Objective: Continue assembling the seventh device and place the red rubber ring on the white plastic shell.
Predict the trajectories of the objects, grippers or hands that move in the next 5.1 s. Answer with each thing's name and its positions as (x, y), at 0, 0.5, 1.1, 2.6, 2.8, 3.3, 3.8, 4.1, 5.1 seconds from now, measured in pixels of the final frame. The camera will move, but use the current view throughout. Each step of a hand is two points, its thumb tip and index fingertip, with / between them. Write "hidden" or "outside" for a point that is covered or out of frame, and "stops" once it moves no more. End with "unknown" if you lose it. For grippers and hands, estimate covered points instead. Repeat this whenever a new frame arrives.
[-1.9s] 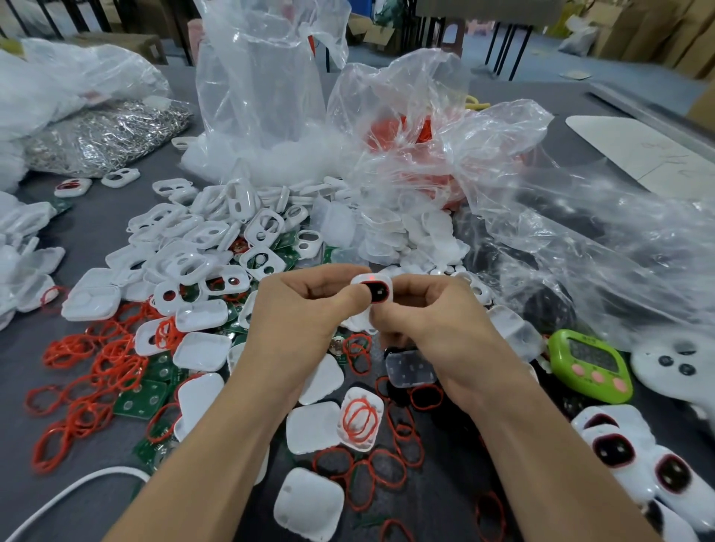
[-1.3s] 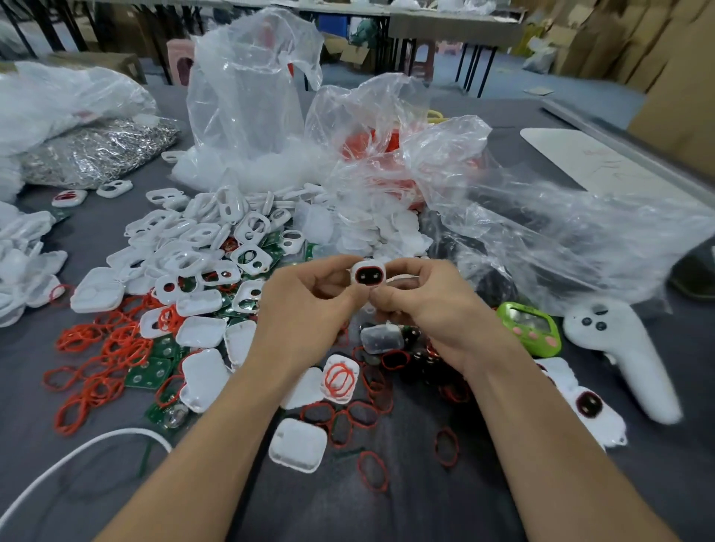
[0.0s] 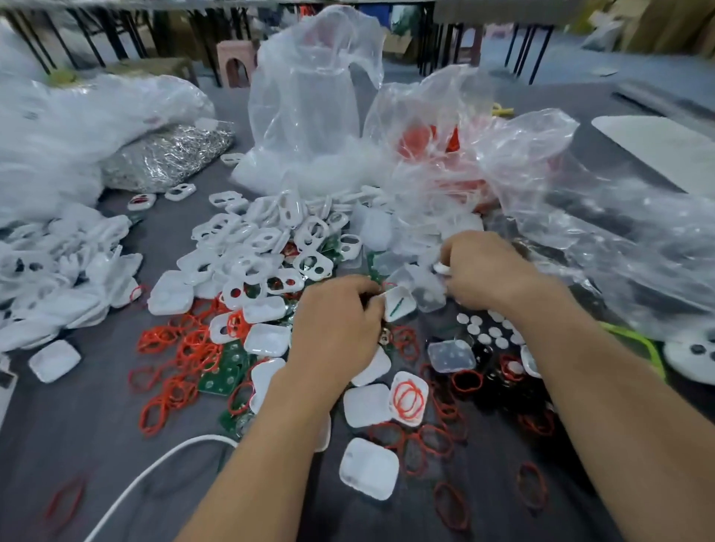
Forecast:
white plastic shell: hidden (382, 270) (376, 270) (415, 276) (417, 276) (420, 288) (409, 297) (408, 295) (409, 305)
red rubber ring: hidden hidden (426, 265) (422, 268) (424, 267) (424, 271) (414, 278) (411, 279) (408, 291)
left hand: (377, 292)/(377, 295) (369, 256)/(398, 256) (370, 272)/(373, 250) (409, 284)/(422, 253) (417, 280)/(422, 252) (416, 283)/(437, 274) (396, 281)/(415, 306) (397, 279)/(420, 272) (400, 284)/(419, 277)
right hand: (454, 276)/(448, 270) (422, 265)/(416, 276) (428, 251)/(426, 254) (413, 284)/(424, 258) (412, 278)/(426, 259) (407, 276)/(430, 268) (398, 286)/(414, 269) (420, 283)/(417, 267) (415, 293)/(409, 287)

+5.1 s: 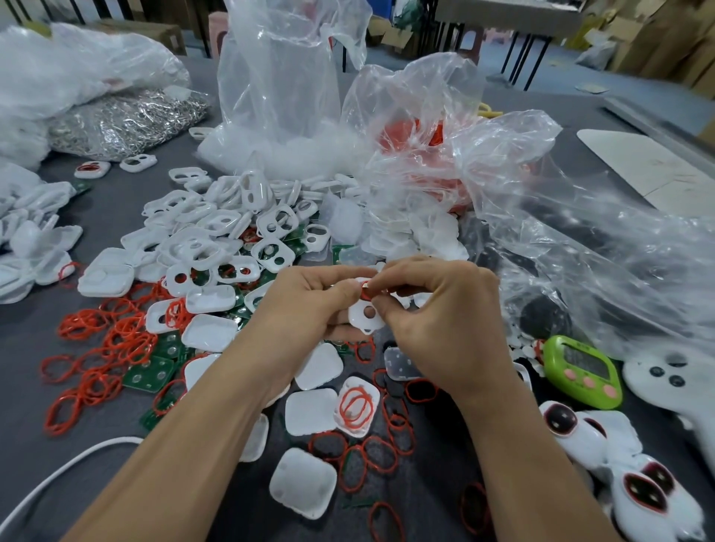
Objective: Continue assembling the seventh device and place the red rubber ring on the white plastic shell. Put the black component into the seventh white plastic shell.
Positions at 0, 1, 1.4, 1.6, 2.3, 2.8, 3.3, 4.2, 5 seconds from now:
white plastic shell: (366, 306) (373, 306) (383, 324) (383, 305) (381, 289) (355, 270) (367, 293) (365, 288) (364, 285)
red rubber ring: (366, 291) (373, 288) (376, 288) (377, 288) (378, 275) (356, 260) (367, 283) (363, 277) (365, 277)
black oval component: hidden hidden hidden hidden hidden hidden hidden (401, 265) (392, 294)
left hand: (359, 283)/(381, 277) (368, 300)/(387, 280) (378, 318)/(401, 289) (373, 305)/(392, 268) (377, 278)/(391, 270) (366, 273)/(361, 265) (369, 296)/(378, 281) (365, 283)/(384, 267) (380, 283)/(383, 271)
right hand: (373, 294)/(367, 287) (367, 296)/(385, 275) (373, 308)/(368, 285) (381, 280)/(368, 264) (378, 260)/(375, 279) (435, 370)/(431, 354) (444, 286)/(445, 284) (397, 278)/(395, 253) (374, 294)/(386, 282)

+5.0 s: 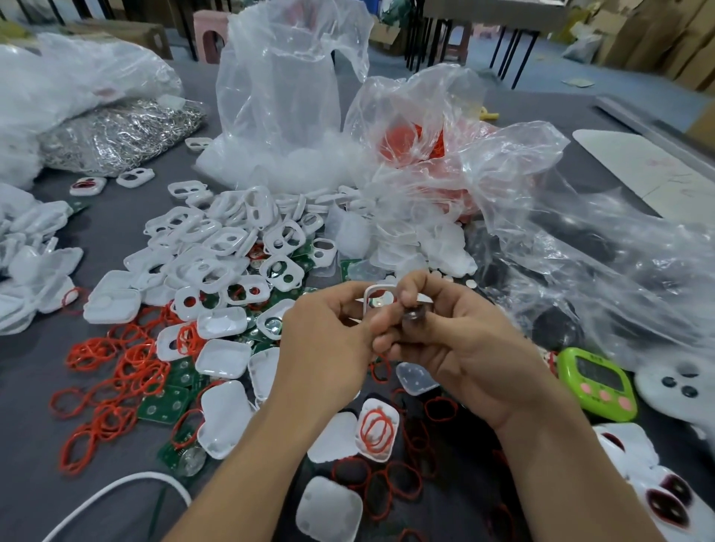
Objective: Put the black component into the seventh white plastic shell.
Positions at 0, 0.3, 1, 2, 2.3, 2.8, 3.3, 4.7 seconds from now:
black oval component: (413, 318) (414, 332) (396, 301) (472, 329) (420, 300) (422, 300) hidden (385, 303)
left hand: (396, 303)/(400, 292) (402, 306)/(410, 297) (384, 301)/(406, 279) (397, 297)/(411, 298) (384, 292)/(397, 277) (383, 288)/(398, 289) (386, 290)/(401, 300) (381, 312)/(392, 333)
right hand: (395, 319)/(407, 307) (390, 333)/(410, 323) (402, 296)/(406, 283) (433, 298)/(437, 289) (415, 300)/(412, 295) (426, 294)/(410, 283) (418, 293)/(414, 282) (383, 301)/(396, 305)

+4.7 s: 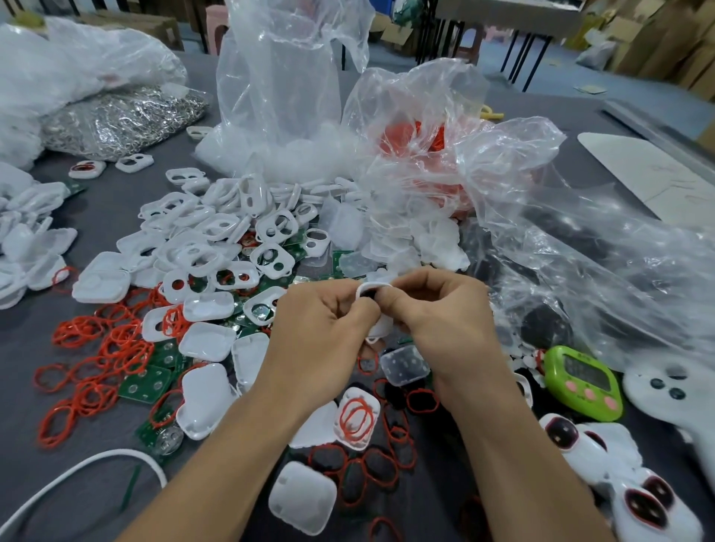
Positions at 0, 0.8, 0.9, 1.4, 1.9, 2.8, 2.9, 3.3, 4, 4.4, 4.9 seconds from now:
white plastic shell: (374, 306) (371, 305) (367, 303) (344, 294) (346, 289) (349, 342) (358, 339) (358, 332) (364, 337) (372, 326) (389, 335)
black oval component: (371, 293) (370, 291) (368, 292) (346, 282) (348, 277) (349, 329) (358, 326) (358, 319) (363, 325) (376, 315) (393, 320)
small white round button: hidden hidden hidden hidden hidden (345, 351) hidden hidden hidden hidden (385, 345)
left hand: (365, 302)/(376, 324) (367, 288)/(395, 301) (363, 287)/(381, 306) (344, 289)/(363, 289) (349, 279)/(367, 291) (335, 302)/(373, 310) (324, 298)/(375, 308) (326, 297)/(377, 304) (345, 305)/(385, 308) (366, 304)/(397, 299) (394, 347)/(400, 323)
right hand: (369, 292)/(382, 296) (375, 289)/(373, 294) (388, 280)/(382, 289) (431, 330)/(432, 333) (447, 360)/(418, 342) (357, 343)/(338, 317) (355, 345)/(340, 317) (359, 336)/(355, 330) (365, 344)/(361, 340) (366, 321)/(378, 320) (403, 325)/(394, 350)

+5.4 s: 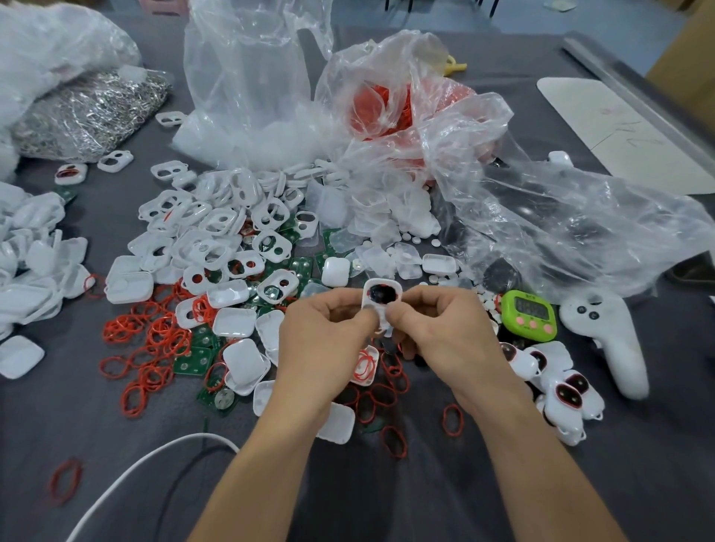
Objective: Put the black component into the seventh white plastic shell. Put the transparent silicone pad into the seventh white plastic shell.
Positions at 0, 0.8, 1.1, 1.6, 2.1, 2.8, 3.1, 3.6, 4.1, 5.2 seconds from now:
white plastic shell: (381, 303) (381, 308) (376, 306) (380, 305) (384, 305) (384, 305) (376, 314) (386, 327) (379, 317) (341, 294)
red rubber ring: (382, 294) (377, 296) (375, 297) (379, 296) (383, 296) hidden hidden hidden hidden (336, 287)
black oval component: (382, 294) (380, 299) (375, 297) (379, 296) (383, 296) (384, 295) (376, 304) (384, 316) (377, 308) (336, 287)
left hand: (373, 308)/(387, 296) (377, 313)/(386, 303) (378, 317)/(384, 302) (388, 305)/(396, 300) (385, 309)/(397, 303) (387, 299)/(405, 280) (375, 299)/(398, 291) (382, 324)/(409, 305) (377, 326)/(395, 294) (325, 283)/(350, 274)
right hand: (387, 304)/(384, 314) (384, 300)/(386, 322) (384, 300)/(379, 317) (385, 299)/(385, 314) (391, 301)/(385, 319) (390, 301)/(390, 321) (385, 316)/(388, 337) (396, 312)/(396, 333) (388, 299)/(382, 309) (405, 246)/(410, 274)

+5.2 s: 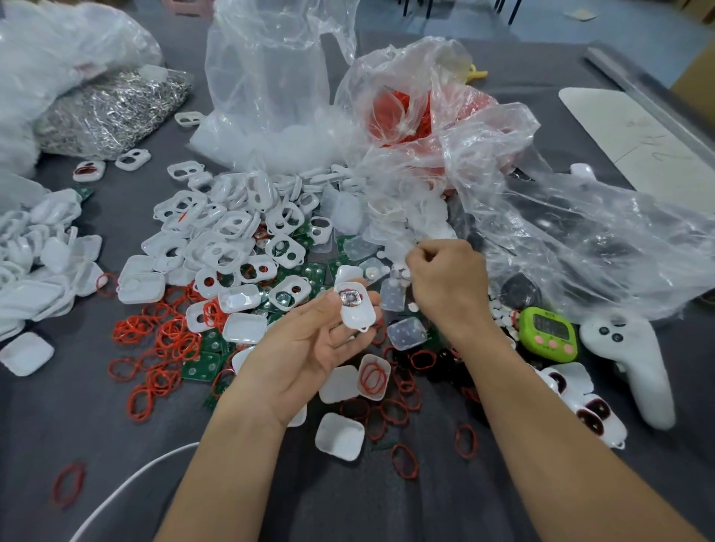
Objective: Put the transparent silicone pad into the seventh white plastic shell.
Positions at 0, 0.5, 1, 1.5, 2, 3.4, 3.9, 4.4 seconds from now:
white plastic shell: (355, 305) (370, 312) (386, 318) (384, 320) (382, 320) (377, 320) stops
red rubber ring: (351, 297) (366, 304) hidden hidden hidden hidden hidden hidden
black oval component: (351, 297) (366, 304) (372, 308) (379, 312) (376, 311) (372, 311) stops
small white round button: (359, 314) (373, 322) hidden hidden hidden hidden hidden hidden
transparent silicone pad: hidden (425, 279) (398, 315) (385, 319) (382, 320) (378, 321) stops
left hand: (339, 293)/(366, 284) (359, 301)/(378, 291) (381, 316)/(398, 287) (385, 323)/(395, 287) (374, 324)/(387, 291) (365, 315)/(385, 289) (374, 317)/(393, 292) (370, 314)/(388, 294)
right hand: (421, 257)/(426, 286) (433, 295)/(442, 284) (410, 315)/(417, 320) (396, 311)/(398, 315) (389, 314)/(393, 317) (397, 353)/(368, 315) (416, 354)/(393, 323) (445, 327)/(425, 293)

